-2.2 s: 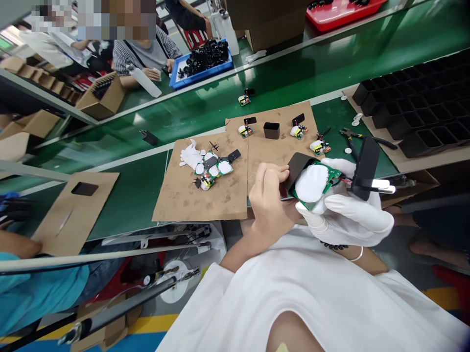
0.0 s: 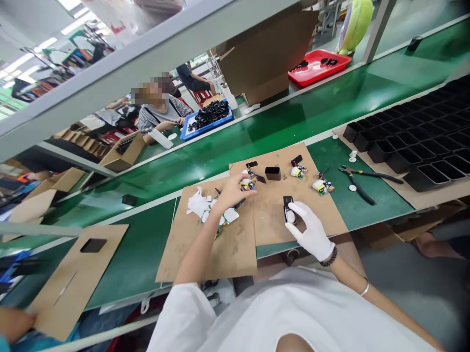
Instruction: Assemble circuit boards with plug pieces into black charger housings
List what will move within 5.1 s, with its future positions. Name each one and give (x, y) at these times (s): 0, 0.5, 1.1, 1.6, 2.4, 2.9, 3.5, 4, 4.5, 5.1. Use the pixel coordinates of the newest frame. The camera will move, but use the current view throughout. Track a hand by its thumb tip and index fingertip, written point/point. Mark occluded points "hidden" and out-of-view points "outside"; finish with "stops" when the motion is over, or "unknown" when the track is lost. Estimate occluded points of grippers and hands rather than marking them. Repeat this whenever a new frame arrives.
black charger housing: (289, 214) (291, 249) (284, 251) (274, 245) (273, 241) (275, 239) (266, 233) (275, 237) (272, 234) (271, 236)
circuit board with plug piece: (246, 184) (255, 207) stops
left hand: (255, 190)/(251, 177) (303, 229)/(293, 206) (305, 221)/(294, 216) (303, 221)/(294, 216) (304, 228)/(293, 216) (303, 231)/(292, 214) (276, 233)/(275, 226) (294, 204)/(301, 205) (296, 203)/(300, 207) (290, 205)/(295, 206)
right hand: (289, 222)/(288, 206) (301, 212)/(288, 210) (299, 223)/(297, 219) (296, 223)/(293, 220) (295, 227)/(294, 224) (298, 231)/(293, 220) (301, 220)/(299, 212) (299, 220)/(296, 209) (299, 220)/(294, 209) (299, 220)/(296, 214)

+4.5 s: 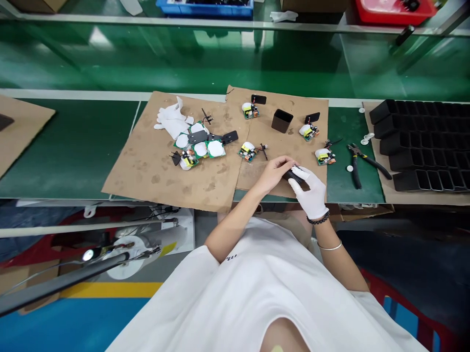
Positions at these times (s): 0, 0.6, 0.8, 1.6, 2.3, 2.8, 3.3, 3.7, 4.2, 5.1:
black charger housing: (293, 176) (305, 180) (317, 174) (364, 198) (352, 163) (323, 38) (311, 30) stops
circuit board with plug piece: (248, 151) (248, 151) (248, 151) (248, 151) (248, 151) (248, 151) (248, 151) (249, 150) (307, 201) (334, 199)
black charger housing: (281, 121) (281, 121) (281, 121) (281, 121) (281, 121) (281, 121) (282, 126) (289, 166) (289, 166) (286, 179)
left hand: (296, 162)/(297, 167) (291, 161)/(293, 165) (278, 156)/(282, 162) (287, 169)/(290, 166) (276, 173)/(280, 172) (268, 185)/(272, 182) (265, 182)/(266, 170) (252, 158)/(243, 140) (292, 211)/(312, 220) (288, 192)/(282, 170)
right hand: (290, 179)/(290, 167) (291, 179)/(290, 173) (301, 180)/(302, 172) (318, 177)/(314, 169) (305, 164)/(326, 162) (296, 58)/(303, 51) (282, 135)/(279, 121) (294, 174)/(305, 156) (318, 200)/(307, 177) (348, 194)/(333, 187)

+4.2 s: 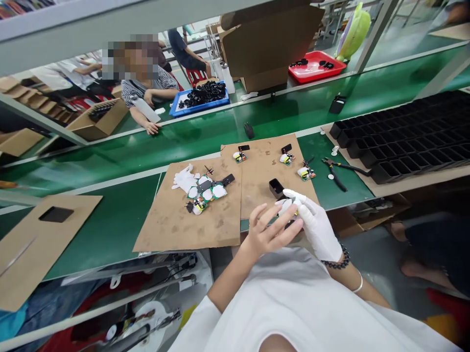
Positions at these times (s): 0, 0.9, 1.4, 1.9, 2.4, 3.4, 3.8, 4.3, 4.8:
circuit board with plug piece: (287, 208) (316, 204) (306, 217) (288, 227) (291, 229) (292, 229) (285, 212) stops
black charger housing: (277, 189) (278, 199) (284, 211) (278, 221) (280, 222) (282, 225) (279, 212) (284, 216) (282, 215)
left hand: (284, 222)/(297, 223) (284, 210)/(273, 193) (289, 225)/(283, 197) (285, 231)/(283, 201) (286, 233)/(287, 203) (284, 236)/(289, 205) (284, 225)/(282, 199) (286, 234)/(285, 205) (289, 230)/(277, 205)
right hand: (294, 205)/(285, 192) (326, 197)/(314, 194) (307, 238)/(323, 208) (305, 234)/(293, 222) (308, 235)/(291, 231) (308, 239)/(300, 248) (294, 222)/(279, 212) (289, 209)/(279, 192) (292, 206)/(289, 198)

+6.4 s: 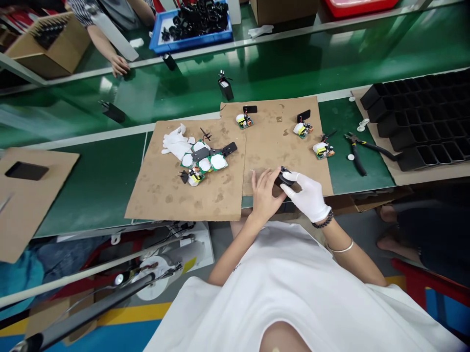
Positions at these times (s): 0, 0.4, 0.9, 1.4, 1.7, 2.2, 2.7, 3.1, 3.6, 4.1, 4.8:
black charger housing: (285, 179) (288, 179) (292, 181) stops
left hand: (286, 189)/(281, 171) (287, 188)/(281, 168) (285, 170)/(294, 169) (285, 173)/(294, 171) (285, 171)/(290, 170) (286, 172)/(291, 174) stops
right hand: (285, 185)/(283, 176) (288, 185)/(286, 178) (290, 187)/(286, 176) (289, 187)/(289, 172) (289, 187)/(287, 175) (288, 189)/(292, 175) (289, 187)/(284, 178) (291, 191)/(295, 178) (292, 188)/(296, 177) (290, 189)/(292, 176) (284, 183)/(282, 177)

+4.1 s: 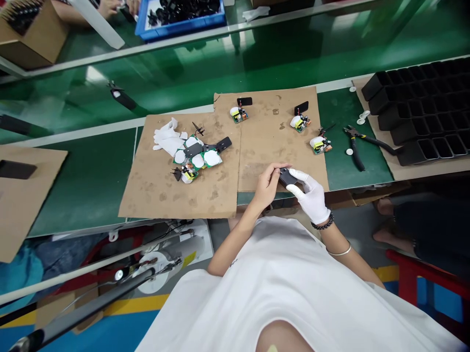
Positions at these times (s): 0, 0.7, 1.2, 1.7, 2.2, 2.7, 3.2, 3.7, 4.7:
black charger housing: (289, 178) (287, 179) (288, 180) (287, 175) (285, 179) (285, 178) (286, 177) (287, 180) (305, 170)
left hand: (281, 168)/(290, 167) (282, 167)/(289, 169) (282, 169)/(290, 170) (268, 166)/(271, 164) (282, 163)/(288, 170) (284, 165)/(284, 168) (283, 165)/(283, 167) (283, 164)/(287, 169) (275, 166)/(277, 165)
right hand: (286, 185)/(288, 171) (279, 180)/(278, 173) (280, 180)/(280, 172) (282, 177)/(282, 172) (277, 179)/(278, 173) (279, 182)/(284, 168) (278, 181)/(285, 168) (281, 183)/(279, 174) (313, 164)/(306, 163)

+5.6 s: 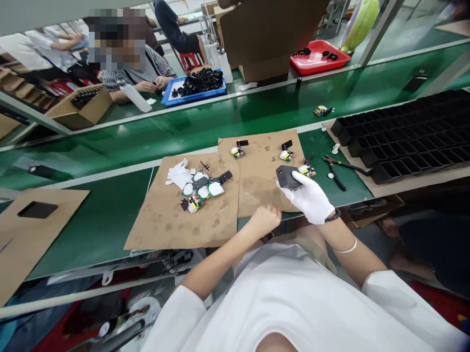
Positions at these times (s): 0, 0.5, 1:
black charger housing: (289, 177) (269, 114) (257, 118)
left hand: (274, 216)/(277, 213) (280, 223)/(279, 209) (279, 221)/(271, 205)
right hand: (292, 172)/(289, 170) (264, 106)/(268, 103) unknown

